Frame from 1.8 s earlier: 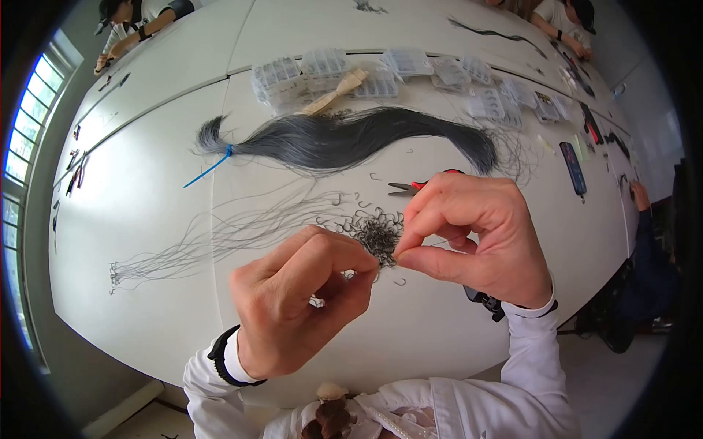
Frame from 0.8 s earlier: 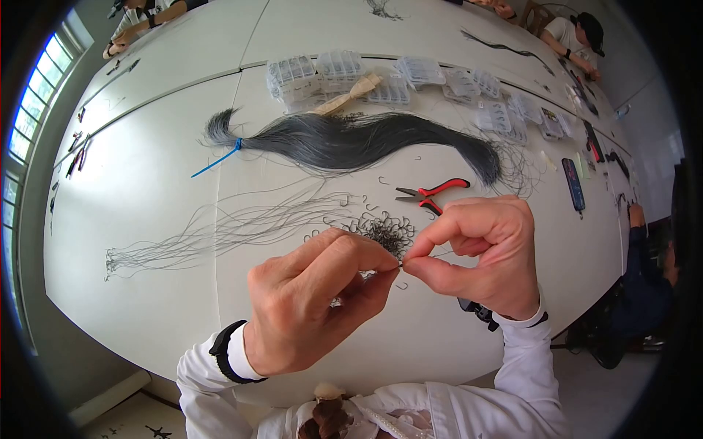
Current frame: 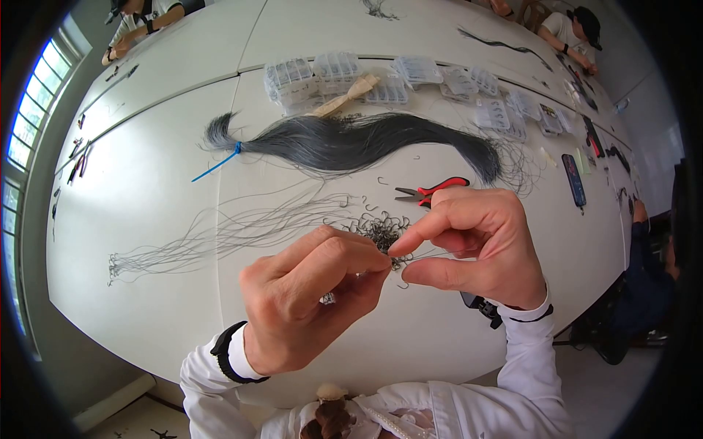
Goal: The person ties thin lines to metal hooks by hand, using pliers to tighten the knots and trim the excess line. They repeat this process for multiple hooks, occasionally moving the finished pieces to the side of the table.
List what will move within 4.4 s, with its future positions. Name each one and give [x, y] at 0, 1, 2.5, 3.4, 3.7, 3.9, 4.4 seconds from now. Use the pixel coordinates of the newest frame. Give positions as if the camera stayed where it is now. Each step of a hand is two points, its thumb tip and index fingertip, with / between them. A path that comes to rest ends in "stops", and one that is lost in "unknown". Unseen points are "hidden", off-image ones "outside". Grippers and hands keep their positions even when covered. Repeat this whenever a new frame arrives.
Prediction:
thin gray fishing line strand: [420, 257] [403, 256] stops
left hand: [371, 270]/[375, 266] [377, 266]/[376, 258] [371, 266]/[370, 261] [383, 268]/[378, 259] [387, 266]/[380, 255] [382, 266]/[380, 255] [368, 262]/[371, 258]
right hand: [405, 274]/[404, 252] [409, 258]/[414, 252] [401, 262]/[404, 253] [406, 255]/[408, 254] stops

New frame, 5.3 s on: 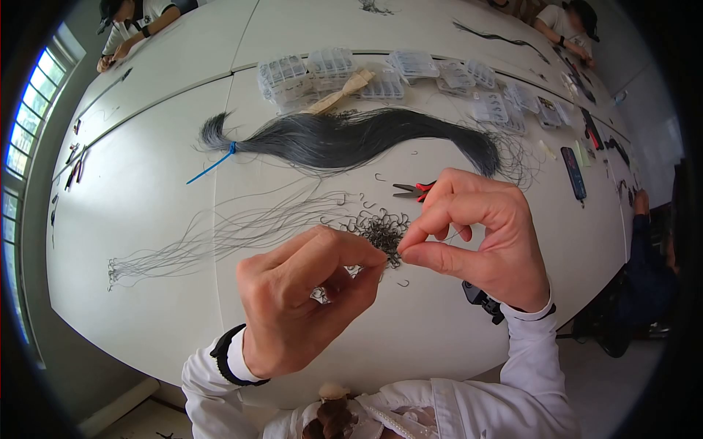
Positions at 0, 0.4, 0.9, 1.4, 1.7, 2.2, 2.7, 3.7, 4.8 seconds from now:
small metal fishing hook: [387, 260] [383, 260] [397, 274] [364, 241] [363, 243] [393, 268] [391, 269] [387, 262] [363, 242]
thin gray fishing line strand: [406, 255] [421, 246] [403, 265] [368, 248] [376, 251] [392, 257] [387, 260] [395, 259] [372, 250]
left hand: [367, 270]/[368, 264] [364, 268]/[364, 262] [372, 279]/[373, 274] [347, 257]/[344, 252] [343, 255]/[344, 250] [367, 278]/[377, 266] [365, 276]/[369, 273] [365, 269]/[368, 266] [349, 252]/[341, 246]
right hand: [410, 257]/[413, 244] [405, 275]/[403, 245] [402, 255]/[405, 244] [370, 262]/[370, 258] [404, 261]/[390, 252] [406, 248]/[406, 234] [392, 258]/[400, 252] [405, 275]/[409, 251] [382, 271]/[383, 259]

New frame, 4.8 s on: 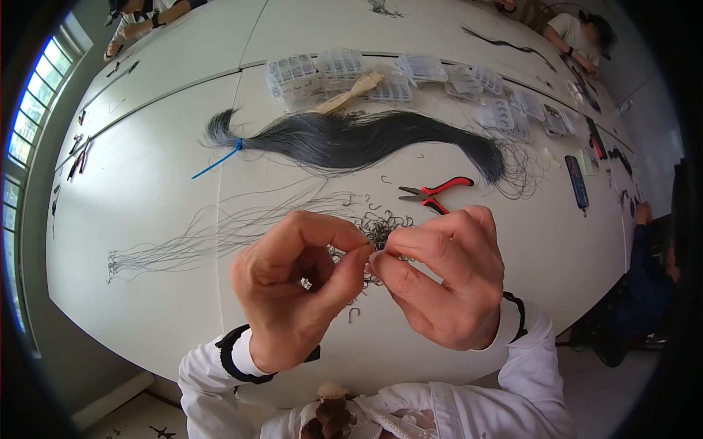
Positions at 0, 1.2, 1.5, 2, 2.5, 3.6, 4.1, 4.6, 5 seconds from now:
small metal fishing hook: [370, 244] [370, 242] [374, 246] [388, 264] [395, 274] [390, 265] [396, 267] [384, 256] [382, 265]
thin gray fishing line strand: [379, 251] [378, 246] [381, 254] [393, 263] [394, 264] [395, 260] [394, 261] [388, 259] [387, 267]
left hand: [356, 253]/[349, 247] [358, 254]/[350, 248] [354, 258]/[354, 251] [363, 267]/[371, 263] [372, 277]/[370, 278] [359, 270]/[366, 272] [371, 270]/[366, 272] [363, 268]/[363, 266] [348, 270]/[356, 274]
right hand: [388, 273]/[390, 261] [413, 277]/[390, 248] [419, 287]/[390, 254] [425, 263]/[410, 248] [404, 256]/[414, 249] [426, 266]/[412, 245] [402, 260]/[400, 251] [391, 264]/[389, 251] [412, 274]/[405, 257]

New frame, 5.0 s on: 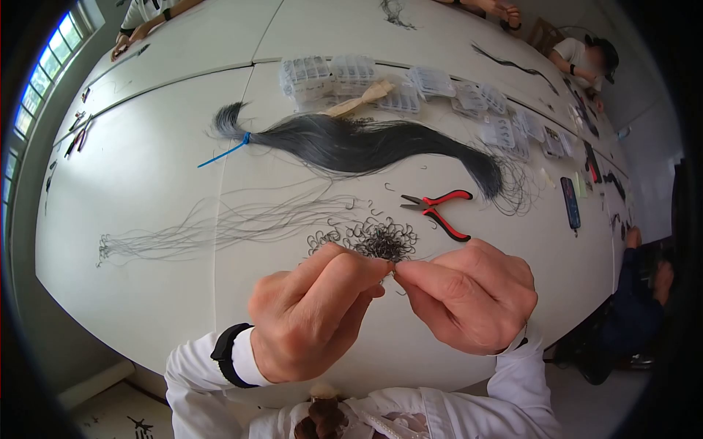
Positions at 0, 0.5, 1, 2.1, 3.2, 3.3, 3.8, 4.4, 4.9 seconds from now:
small metal fishing hook: [392, 267] [406, 280] [395, 264] [406, 283] [399, 276] [400, 278] [409, 284] [389, 261] [390, 267]
thin gray fishing line strand: [397, 269] [410, 272] [398, 265] [416, 282] [405, 275] [405, 274] [420, 290] [391, 265] [395, 271]
left hand: [358, 270]/[367, 274] [373, 288]/[378, 290] [367, 272]/[368, 286] [373, 289]/[377, 295] [369, 283]/[375, 287] [373, 283]/[376, 289] [385, 290]/[379, 299] [366, 270]/[366, 279] [359, 274]/[367, 276]
right hand: [418, 277]/[417, 260] [426, 265]/[426, 254] [400, 266]/[398, 260] [422, 261]/[419, 254] [428, 275]/[416, 270] [421, 273]/[418, 266] [412, 278]/[412, 269] [395, 274]/[392, 261] [430, 280]/[411, 267]

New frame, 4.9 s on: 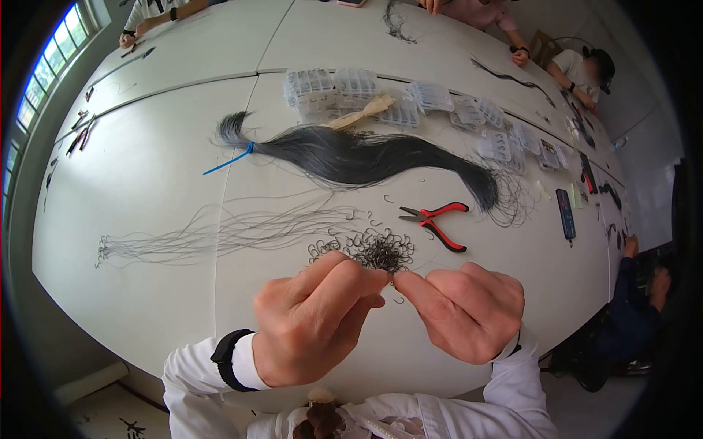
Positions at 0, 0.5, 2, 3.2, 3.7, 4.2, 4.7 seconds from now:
small metal fishing hook: [390, 274] [401, 287] [385, 265] [402, 289] [394, 270] [387, 265] [398, 272]
thin gray fishing line strand: [395, 278] [405, 279] [388, 271] [415, 298] [393, 290] [383, 291] [394, 297]
left hand: [361, 281]/[369, 282] [375, 292]/[379, 293] [374, 272]/[361, 277] [380, 290]/[379, 294] [376, 275]/[367, 280] [371, 269]/[371, 268] [384, 284]/[367, 221]
right hand: [428, 286]/[410, 274] [417, 279]/[419, 270] [390, 276]/[386, 271] [411, 276]/[406, 274] [400, 281]/[389, 276] [387, 284]/[391, 253] [411, 273]/[416, 261]

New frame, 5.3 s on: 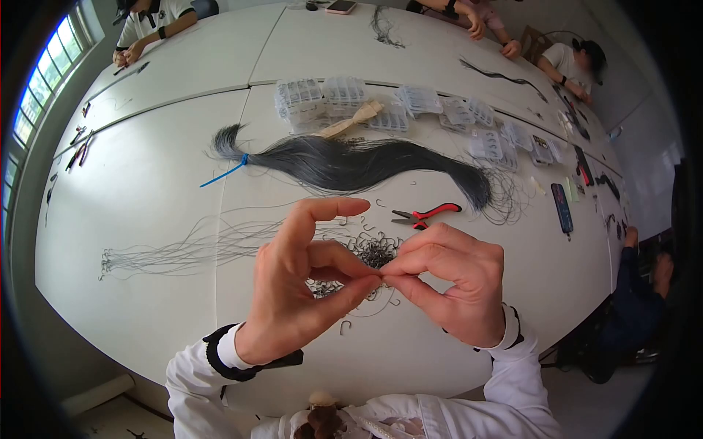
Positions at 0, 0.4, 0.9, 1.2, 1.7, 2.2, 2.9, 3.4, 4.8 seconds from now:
small metal fishing hook: [380, 275] [378, 283] [343, 232] [335, 225] [328, 220] [339, 226] [348, 244] [345, 235] [400, 295]
thin gray fishing line strand: [381, 306] [380, 306] [347, 274] [331, 299] [296, 329] [285, 317] [335, 345] [337, 329] [361, 326]
left hand: [375, 287]/[347, 206] [376, 299]/[354, 207] [347, 243]/[302, 171] [325, 214]/[300, 166] [312, 203]/[295, 175] [319, 213]/[306, 181] [335, 233]/[328, 199] [333, 228]/[324, 196] [368, 305]/[337, 265]
right hand: [395, 280]/[394, 270] [393, 286]/[391, 279] [358, 301]/[351, 280] [348, 367]/[339, 357] outside/[301, 432] [286, 431]/[255, 408] outside outside [411, 294]/[415, 283]

